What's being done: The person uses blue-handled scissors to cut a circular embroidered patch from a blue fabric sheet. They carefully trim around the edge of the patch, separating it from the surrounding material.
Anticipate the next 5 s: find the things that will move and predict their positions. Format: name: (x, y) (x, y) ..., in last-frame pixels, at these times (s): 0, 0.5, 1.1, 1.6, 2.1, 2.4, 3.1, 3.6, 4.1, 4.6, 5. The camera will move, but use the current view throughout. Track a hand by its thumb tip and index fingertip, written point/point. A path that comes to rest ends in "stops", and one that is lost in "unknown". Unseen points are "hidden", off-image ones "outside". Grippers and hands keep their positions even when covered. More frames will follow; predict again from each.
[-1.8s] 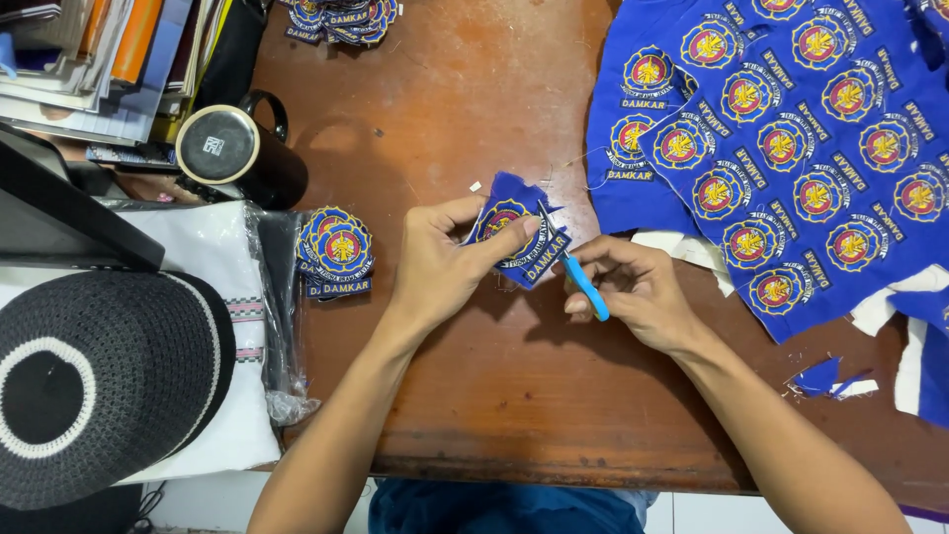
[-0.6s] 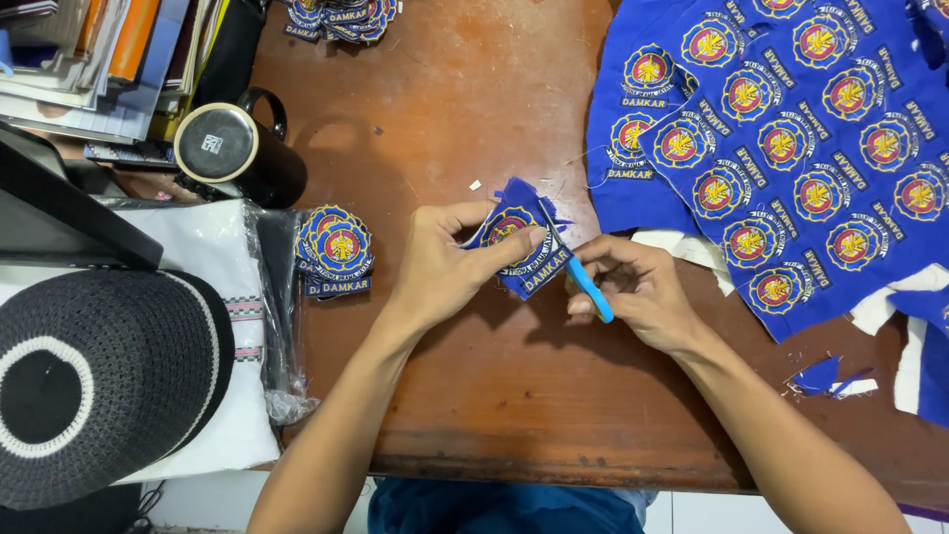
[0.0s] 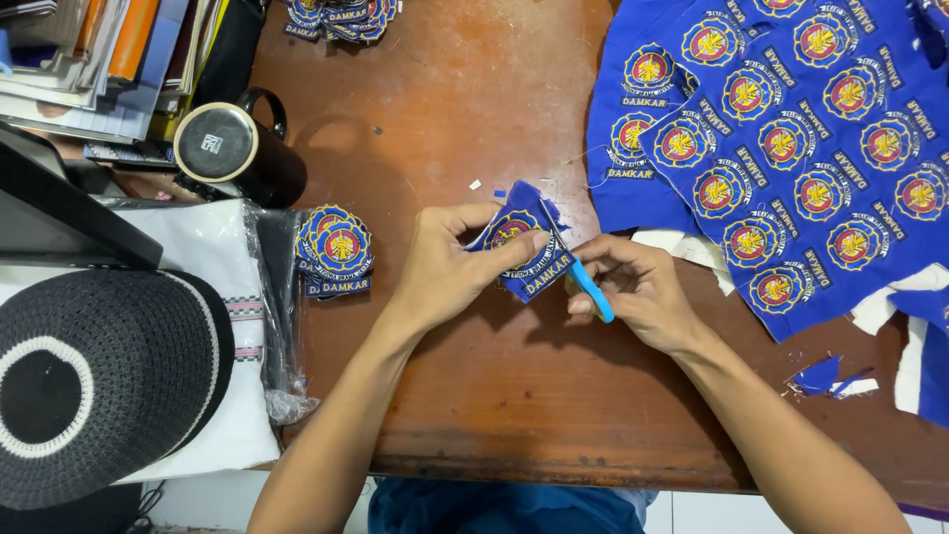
blue embroidered DAMKAR patch: (523, 242) (522, 240) (534, 244) (533, 244) (529, 249) (511, 230) (500, 203) (517, 223) (516, 231) stops
blue-handled scissors: (575, 266) (574, 262) (579, 267) (578, 267) (583, 243) (591, 232) (576, 244) (572, 262) stops
left hand: (539, 243)/(535, 235) (540, 239)/(535, 228) (541, 228)/(539, 228) (540, 225)/(539, 225) (536, 228)/(536, 233) (528, 220)/(525, 215) (516, 214)/(503, 166) (534, 218)/(524, 204) (536, 223)/(526, 217) stops
right hand: (566, 308)/(565, 268) (566, 303)/(563, 267) (563, 304)/(561, 262) (563, 299)/(561, 263) (570, 286)/(569, 254) (576, 269)/(577, 240) (564, 287)/(564, 257) (562, 306)/(556, 264) (565, 309)/(555, 263) stops

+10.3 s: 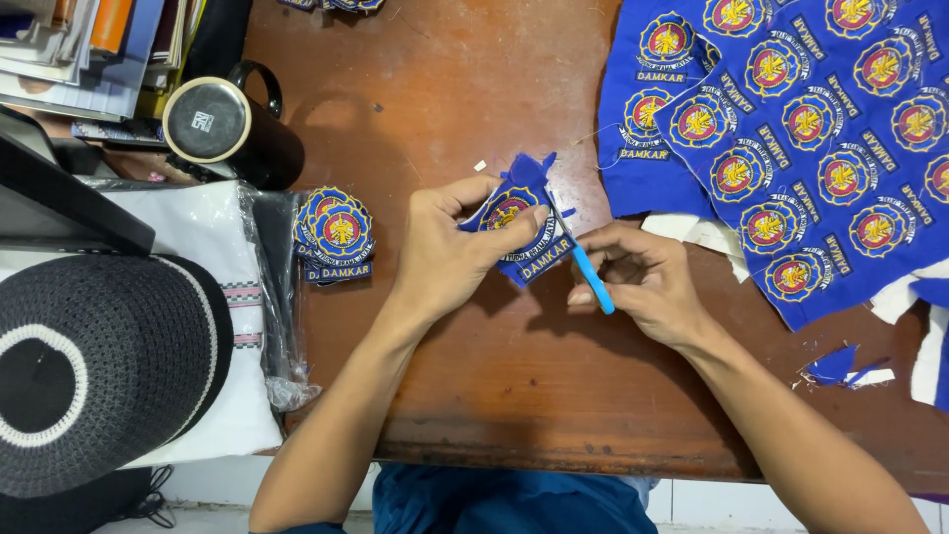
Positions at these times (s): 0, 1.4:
left hand: (544, 216)/(532, 208) (544, 216)/(527, 229)

